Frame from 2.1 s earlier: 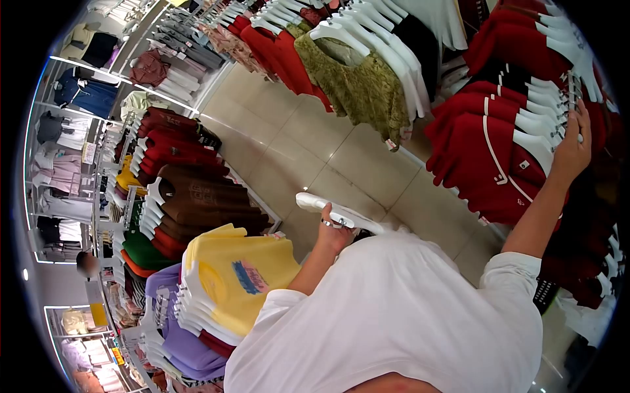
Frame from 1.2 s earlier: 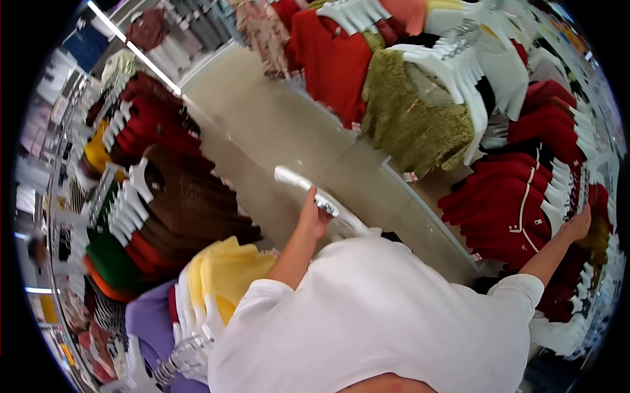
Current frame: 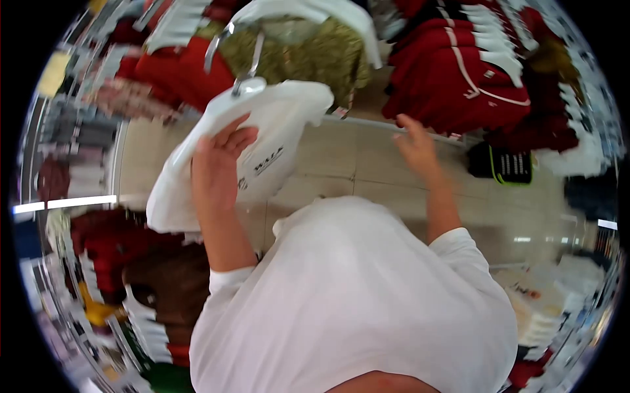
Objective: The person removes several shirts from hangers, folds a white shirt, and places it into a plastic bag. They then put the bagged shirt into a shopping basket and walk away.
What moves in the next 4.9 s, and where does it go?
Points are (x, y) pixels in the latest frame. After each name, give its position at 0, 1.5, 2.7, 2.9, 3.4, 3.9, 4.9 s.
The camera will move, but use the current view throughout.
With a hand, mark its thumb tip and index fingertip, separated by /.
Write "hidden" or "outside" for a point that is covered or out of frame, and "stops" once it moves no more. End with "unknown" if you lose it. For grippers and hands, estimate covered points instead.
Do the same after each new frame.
white T-shirt with black lettering on a hanger: (254, 152) (241, 150) (253, 93) (263, 77) (277, 56) (284, 57) (284, 57)
olive green lace top on a hanger: (305, 57) (305, 57) (286, 88) (357, 104) (355, 128) (330, 116) (315, 103)
left hand: (199, 139)/(234, 112) (192, 133)/(217, 112) (220, 55)/(239, 46) (219, 27)/(251, 21) (242, 12)/(262, 11) (263, 42)/(278, 44) (307, 77)/(308, 88)
right hand: (396, 138)/(402, 116) (363, 66)/(363, 64) (335, 84)/(333, 82) (367, 113)/(366, 108) (382, 137)/(383, 133) (368, 121)/(367, 119) (345, 92)/(346, 92)

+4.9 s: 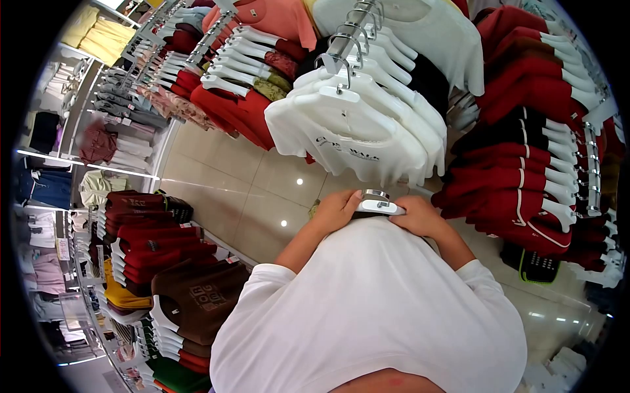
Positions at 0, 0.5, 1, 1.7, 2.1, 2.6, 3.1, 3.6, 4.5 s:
olive green lace top on a hanger: (362, 210) (365, 214) (358, 217) (305, 223) (268, 229) (239, 234) (250, 207) (243, 174) (224, 151)
bright red top on a hanger: (234, 114) (234, 114) (234, 114) (234, 114) (234, 114) (234, 114) (234, 114) (234, 114) (198, 117)
left hand: (360, 193)/(359, 197) (366, 195)/(366, 207) (361, 199)/(365, 209) (311, 222)/(318, 206) (256, 229)/(264, 218) (218, 226)/(227, 219) (211, 187)/(223, 179) (200, 108)/(214, 104) (164, 114)/(179, 101)
right hand: (392, 220)/(394, 212) (392, 221)/(394, 215) (379, 222)/(377, 214) (327, 231)/(325, 217) (279, 234)/(281, 221) (246, 231)/(248, 224) (238, 204)/(244, 196) (233, 160)/(238, 158) (208, 146)/(213, 139)

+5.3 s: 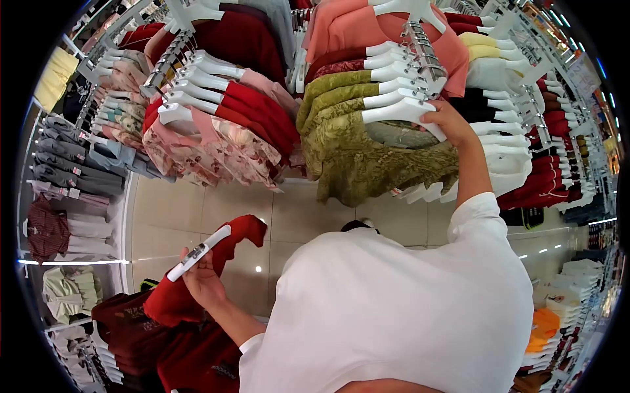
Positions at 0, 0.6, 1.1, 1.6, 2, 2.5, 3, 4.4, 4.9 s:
bright red top on a hanger: (205, 270) (228, 232) (233, 193) (238, 182) (207, 183) (168, 195) (166, 190) (205, 150) (204, 149)
pink floral top on a hanger: (209, 152) (209, 152) (209, 152) (209, 152) (209, 152) (213, 145) (211, 150) (323, 225) (291, 217)
left hand: (190, 266)/(184, 247) (188, 227)/(191, 213) (223, 166)/(229, 157) (230, 160)/(237, 151) (190, 168)/(199, 154) (154, 183)/(160, 170) (154, 179)/(162, 166) (163, 117)/(175, 110) (162, 131)/(174, 124)
right hand: (423, 119)/(413, 113) (452, 65)/(442, 55) (430, 66)/(431, 50) (431, 68)/(432, 53) (450, 72)/(469, 68) (184, 121)/(189, 106) (176, 121)/(184, 113) (310, 222)/(318, 218) (290, 219)/(297, 213)

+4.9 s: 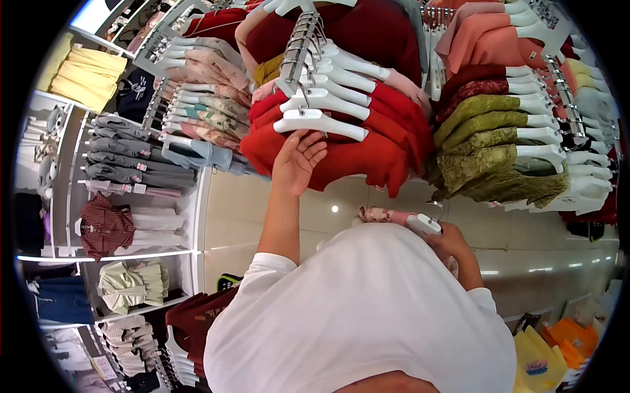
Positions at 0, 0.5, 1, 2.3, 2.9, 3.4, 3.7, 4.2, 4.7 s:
pink floral top on a hanger: (406, 224) (376, 234) (341, 240) (248, 209) (252, 195) (243, 186) (225, 183) (199, 159) (196, 153)
light blue denim top on a hanger: (205, 157) (205, 157) (205, 157) (205, 157) (205, 156) (189, 159) (174, 166) (151, 211) (152, 202)
left hand: (293, 139)/(308, 130) (334, 207)/(338, 198) (313, 257)/(315, 241) (208, 202)/(211, 198) (173, 144)/(183, 139) (165, 149)/(169, 142) (142, 166)/(145, 159) (130, 208)/(131, 202) (129, 199)/(131, 193)
right hand: (430, 238)/(433, 230) (404, 244)/(402, 230) (331, 256)/(331, 245) (235, 202)/(240, 196) (246, 190)/(253, 184) (230, 187)/(235, 182) (206, 183)/(212, 178) (181, 149)/(185, 143) (176, 148)/(182, 144)

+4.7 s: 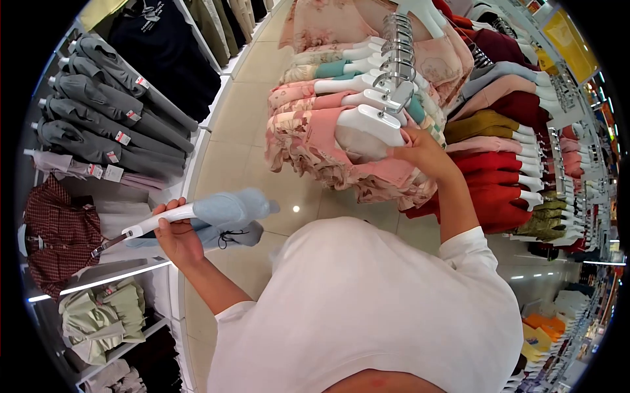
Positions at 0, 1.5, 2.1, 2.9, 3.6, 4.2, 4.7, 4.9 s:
light blue denim top on a hanger: (202, 224) (239, 214) (295, 196) (434, 251) (465, 281) (508, 261) (515, 256) (522, 265)
left hand: (160, 222)/(161, 204) (200, 231)/(209, 192) (293, 217)/(314, 170) (487, 303)/(503, 276) (507, 321)/(512, 310) (546, 287)/(543, 289) (552, 276)/(549, 279) (558, 274)/(556, 276)
right hand: (391, 152)/(390, 146) (501, 364)/(479, 371) (504, 363)/(492, 359) outside outside (551, 300)/(556, 292) (547, 294)/(547, 295) (551, 302)/(551, 302)

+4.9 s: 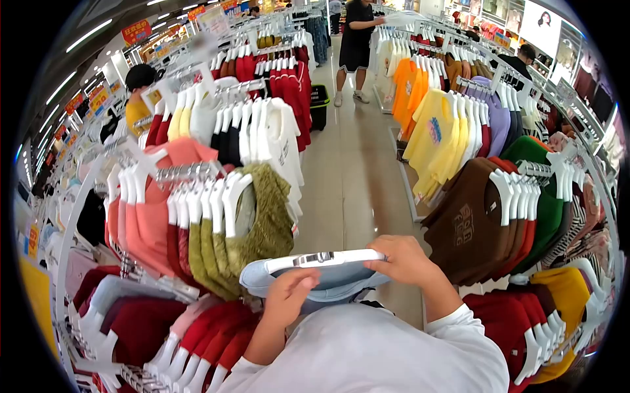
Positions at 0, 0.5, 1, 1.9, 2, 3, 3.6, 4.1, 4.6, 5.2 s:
light blue denim top on a hanger: (317, 280) (371, 183) (357, 142) (337, 93) (339, 88) (340, 70) (342, 62) (353, 61) (346, 55) (337, 51)
left hand: (307, 282)/(312, 273) (335, 187)/(325, 167) (327, 140)/(319, 131) (310, 97)/(302, 93) (312, 93)/(305, 88) (326, 71)/(321, 69) (332, 63)/(327, 63) (343, 58)/(339, 58) (336, 52)/(334, 51) (327, 48)/(325, 48)
right hand: (372, 262)/(372, 252) (407, 178)/(407, 173) (386, 134)/(388, 132) (363, 86)/(363, 81) (364, 84)/(363, 77) (359, 69)/(361, 64) (358, 61)/(358, 57) (368, 65)/(370, 62) (362, 58)/(364, 56) (349, 52)/(351, 51)

